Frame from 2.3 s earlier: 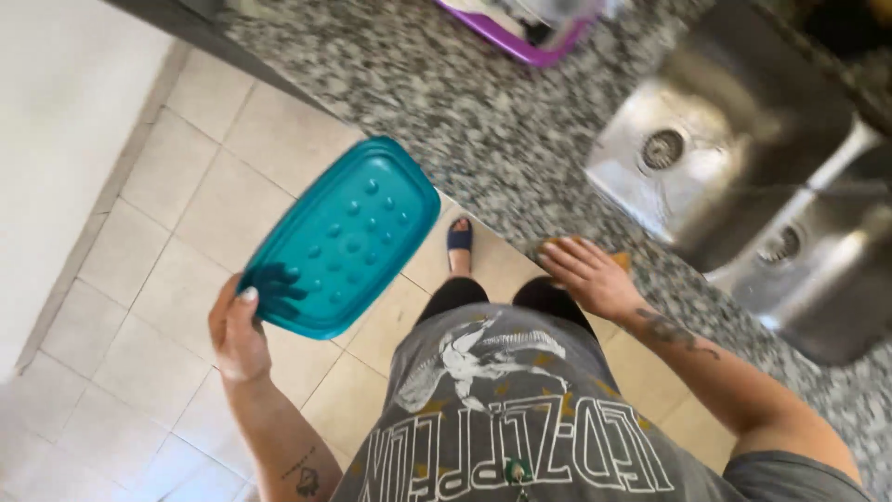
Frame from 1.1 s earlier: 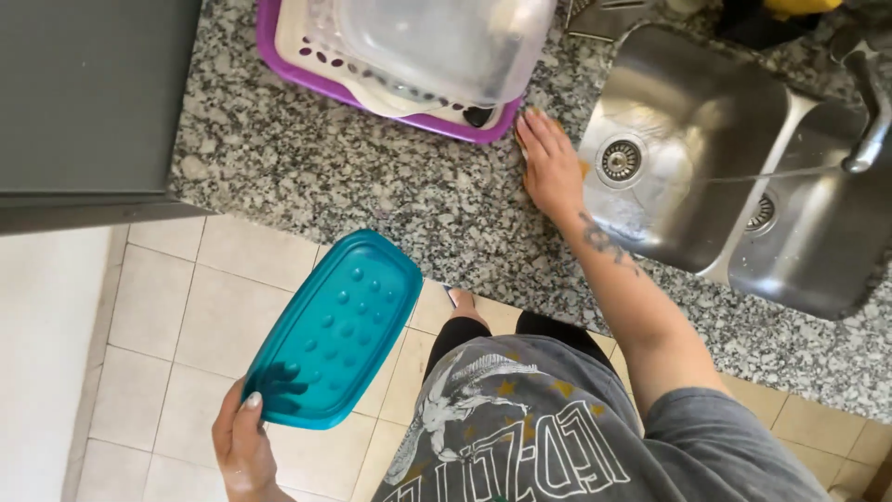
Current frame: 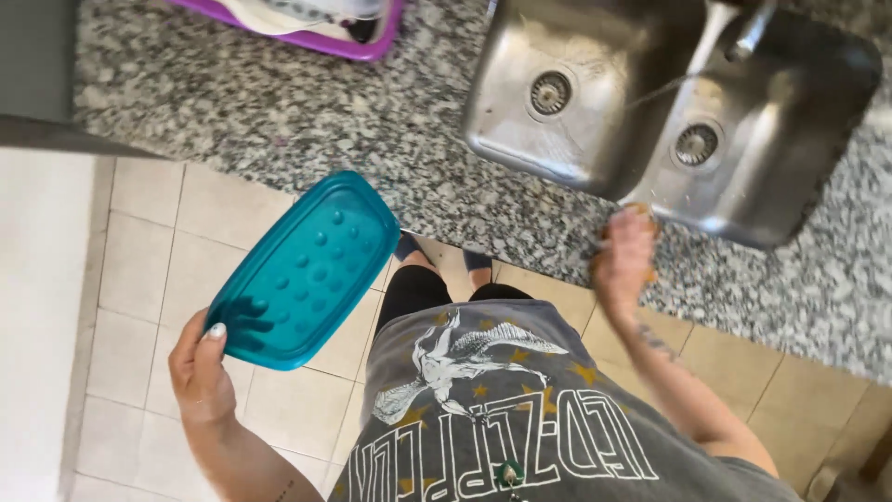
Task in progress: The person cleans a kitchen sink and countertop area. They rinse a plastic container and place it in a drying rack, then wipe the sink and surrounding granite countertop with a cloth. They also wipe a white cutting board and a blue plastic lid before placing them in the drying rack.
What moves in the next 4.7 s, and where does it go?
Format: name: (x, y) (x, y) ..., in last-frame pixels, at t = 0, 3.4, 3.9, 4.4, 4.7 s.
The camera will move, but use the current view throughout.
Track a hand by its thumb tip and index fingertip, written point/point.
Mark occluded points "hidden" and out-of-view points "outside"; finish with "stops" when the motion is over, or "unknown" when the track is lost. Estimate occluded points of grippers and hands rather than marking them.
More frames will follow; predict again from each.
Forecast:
teal plastic lid: (302, 272) (124, 244) (344, 169) (391, 152) (493, 129)
orange-brown cloth: (626, 248) (310, 109) (447, 128) (631, 214) (673, 248)
left hand: (214, 329)/(229, 311) (7, 284)/(26, 271) (270, 217)/(280, 204) (308, 171)/(319, 161) (398, 125)/(409, 113)
right hand: (614, 243)/(613, 210) (265, 112)/(231, 62) (435, 150)/(438, 99) (666, 215)/(662, 199) (661, 205)/(677, 189)

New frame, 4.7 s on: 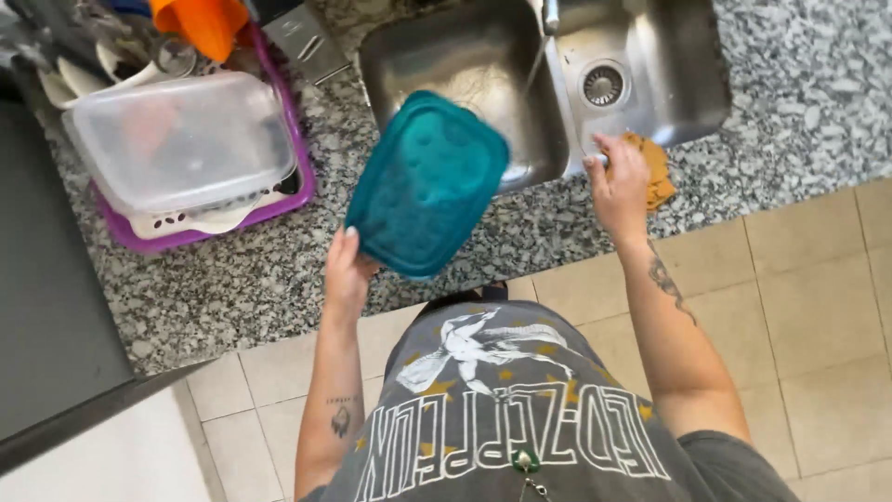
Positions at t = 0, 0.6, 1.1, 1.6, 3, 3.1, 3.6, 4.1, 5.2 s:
teal plastic lid: (426, 184) (441, 174) (469, 164) (515, 121) (495, 80) (504, 68) (531, 73) (528, 52) hidden
left hand: (355, 227)/(360, 213) (344, 183)/(351, 165) (373, 174)/(380, 156) (511, 113)/(487, 86) (484, 59)/(462, 39) (490, 46)/(474, 12) (526, 52)/(495, 31) (556, 39)/(524, 17) outside
right hand: (587, 157)/(594, 136) (519, 126)/(515, 116) (549, 137)/(549, 121) (562, 121)/(569, 101) (529, 49)/(522, 47) (530, 43)/(526, 37) (580, 33)/(563, 43) (580, 20)/(570, 28) unknown

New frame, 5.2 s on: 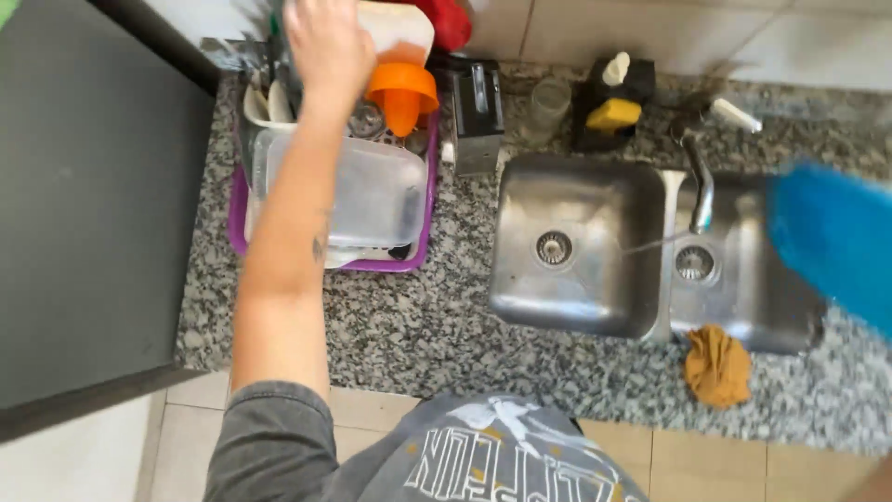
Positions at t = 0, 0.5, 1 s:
left hand: (357, 33)/outside outside (338, 6)/outside

